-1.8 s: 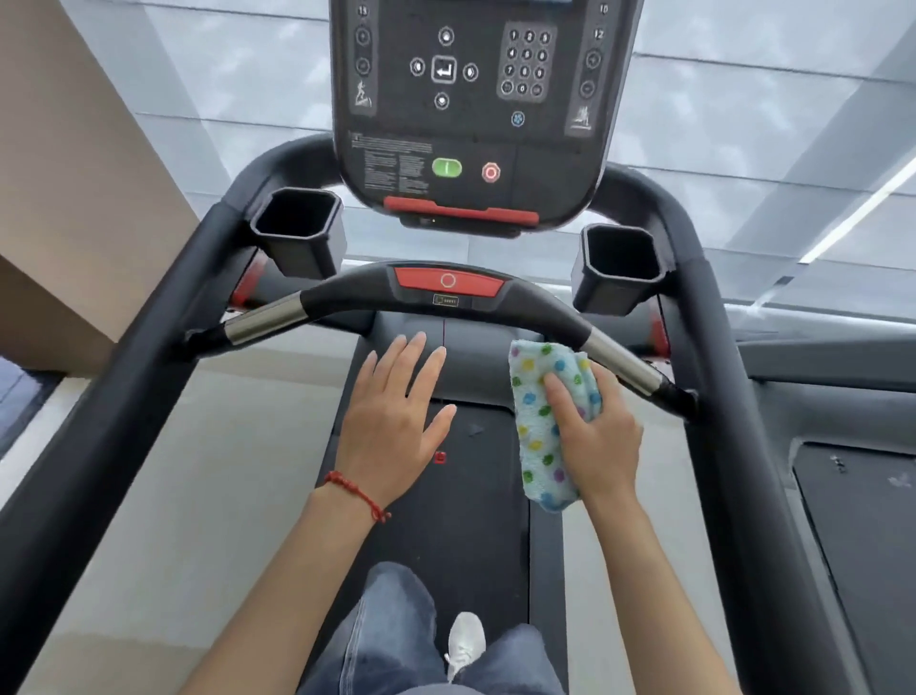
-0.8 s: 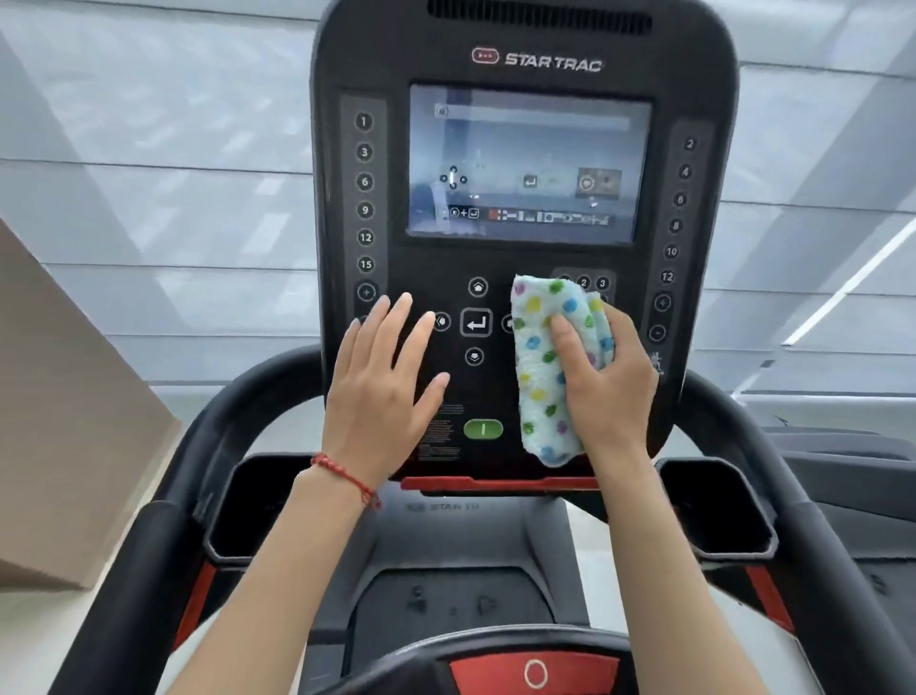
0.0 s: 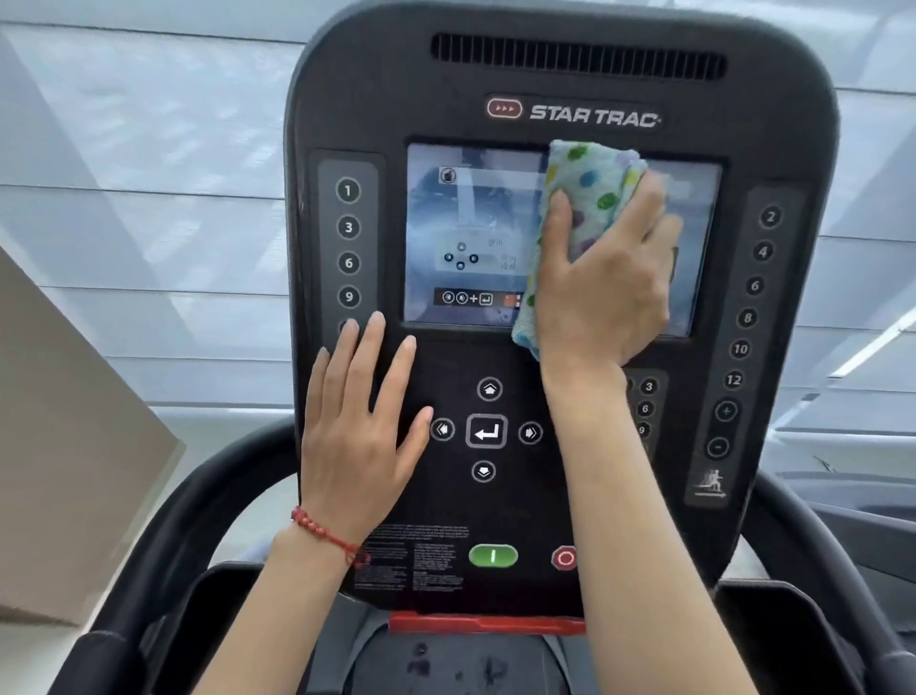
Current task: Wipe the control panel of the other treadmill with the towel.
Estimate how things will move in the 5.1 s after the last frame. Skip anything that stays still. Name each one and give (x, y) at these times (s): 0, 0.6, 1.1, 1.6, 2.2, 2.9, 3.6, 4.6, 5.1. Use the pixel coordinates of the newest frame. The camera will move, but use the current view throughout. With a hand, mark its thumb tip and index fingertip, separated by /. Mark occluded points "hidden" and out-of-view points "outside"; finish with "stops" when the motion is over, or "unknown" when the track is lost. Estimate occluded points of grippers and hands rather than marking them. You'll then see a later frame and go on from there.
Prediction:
light blue polka-dot towel: (572, 229) (426, 214) (653, 236) (509, 235) (578, 268) (758, 298) (752, 270) (631, 432) (408, 394)
left hand: (419, 390)/(401, 333) (416, 390)/(399, 333) (417, 391)/(398, 332) (416, 389)/(399, 331) (410, 406)/(394, 345) (501, 402)/(491, 341) (514, 397)/(506, 337) (436, 446)/(421, 394) (372, 455)/(363, 404)
right hand: (565, 189)/(644, 179) (408, 165)/(462, 162) (687, 180)/(722, 192) (512, 197)/(552, 200) (594, 223)/(634, 220) (821, 254)/(855, 246) (781, 227)/(820, 217) (650, 397)/(685, 388) (416, 360)/(461, 344)

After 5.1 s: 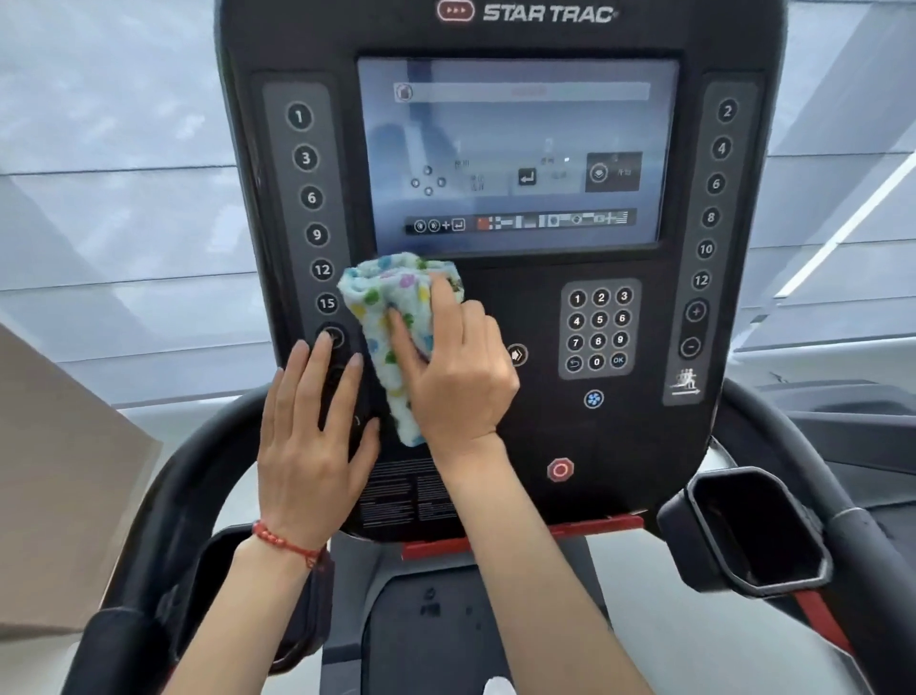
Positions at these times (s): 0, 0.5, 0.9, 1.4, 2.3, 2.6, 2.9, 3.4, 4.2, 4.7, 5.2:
light blue polka-dot towel: (394, 332) (684, 341) (570, 364) (447, 402) (455, 404) (361, 399) (318, 308) (324, 289) (297, 232) (365, 386) (515, 570)
left hand: (364, 401)/(348, 351) (363, 402)/(350, 353) (349, 417)/(339, 370) (356, 461)/(348, 411) (353, 468)/(344, 411) (333, 475)/(312, 419) (328, 475)/(304, 418) (327, 471)/(306, 415) (334, 466)/(314, 407) (331, 476)/(313, 410) (390, 542)/(385, 471)
right hand: (397, 297)/(440, 277) (708, 303)/(738, 303) (584, 331)/(618, 329) (466, 369)/(503, 354) (467, 372)/(503, 361) (362, 366)/(401, 347) (311, 259)/(354, 237) (320, 251)/(371, 228) (284, 186)/(349, 169) (357, 350)/(406, 324) (530, 507)/(553, 494)

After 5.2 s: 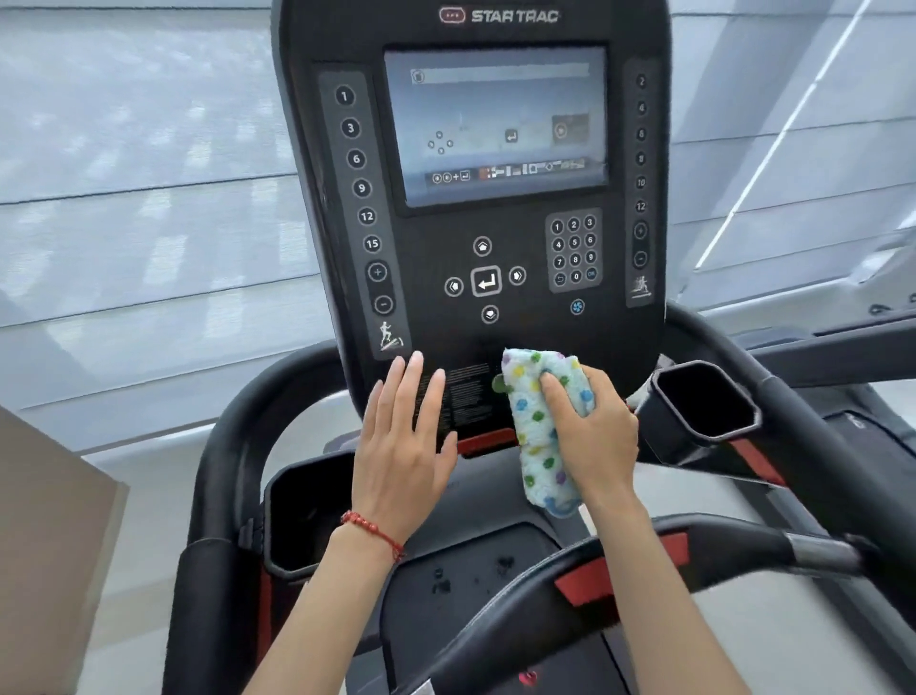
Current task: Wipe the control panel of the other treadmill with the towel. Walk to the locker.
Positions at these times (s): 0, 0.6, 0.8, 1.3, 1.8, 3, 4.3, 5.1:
light blue polka-dot towel: (542, 426) outside outside outside hidden hidden hidden hidden
left hand: (444, 424)/(432, 370) (803, 615)/(785, 536) outside outside outside unknown
right hand: (547, 373)/(560, 369) outside outside outside unknown

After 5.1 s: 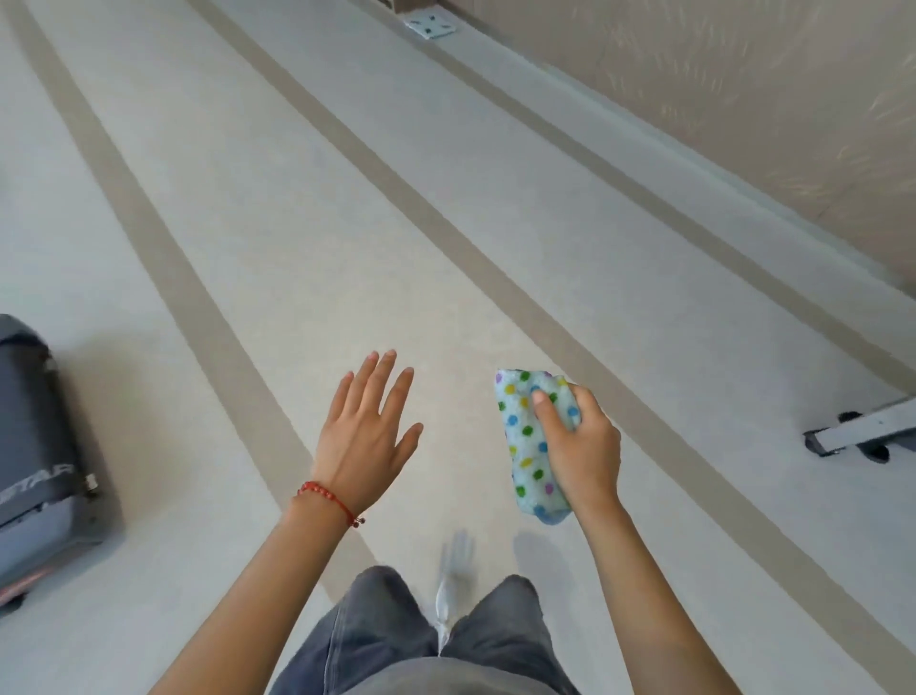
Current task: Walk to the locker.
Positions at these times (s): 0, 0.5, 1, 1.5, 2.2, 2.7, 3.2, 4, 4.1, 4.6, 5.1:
light blue polka-dot towel: (532, 441) (327, 268) (230, 137) (195, 45) outside outside outside outside outside outside outside
left hand: (419, 412)/(401, 372) (243, 274)/(221, 258) (153, 152)/(129, 141) (123, 55)/(102, 52) outside outside outside outside outside outside outside
right hand: (539, 389)/(546, 393) (314, 227)/(328, 231) (213, 102)/(228, 111) (179, 15)/(191, 27) outside outside outside outside outside outside outside

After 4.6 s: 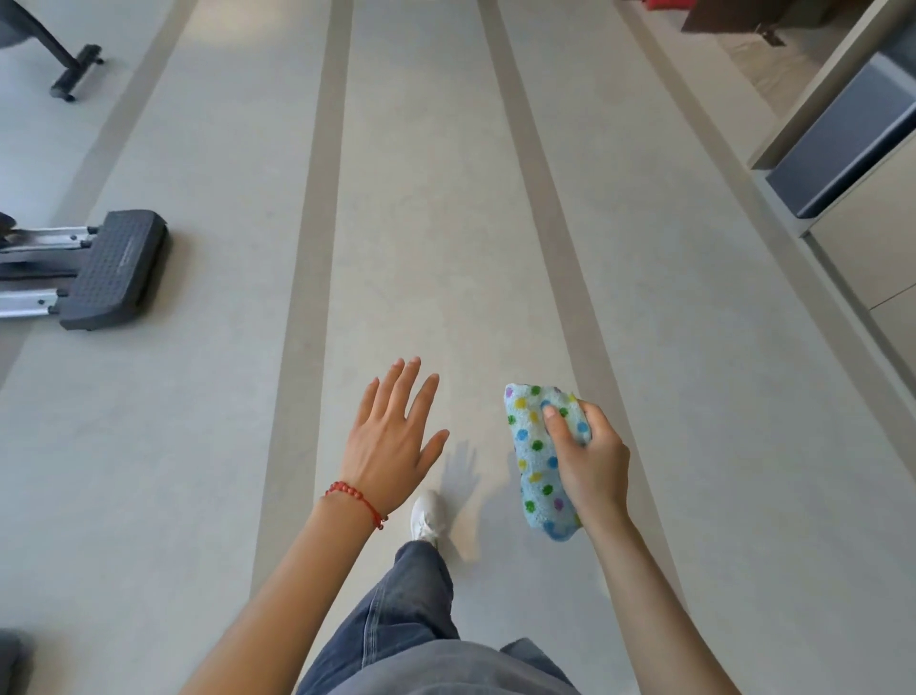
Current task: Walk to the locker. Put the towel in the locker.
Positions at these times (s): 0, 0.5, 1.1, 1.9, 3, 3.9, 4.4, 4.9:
light blue polka-dot towel: (541, 457) (549, 259) (621, 130) (705, 57) outside outside outside outside
left hand: (443, 425)/(424, 383) (483, 221)/(471, 204) (564, 100)/(553, 93) (677, 31)/(676, 32) outside outside outside outside
right hand: (551, 404)/(554, 411) (558, 223)/(561, 231) (632, 100)/(633, 111) (728, 36)/(730, 47) outside outside outside outside

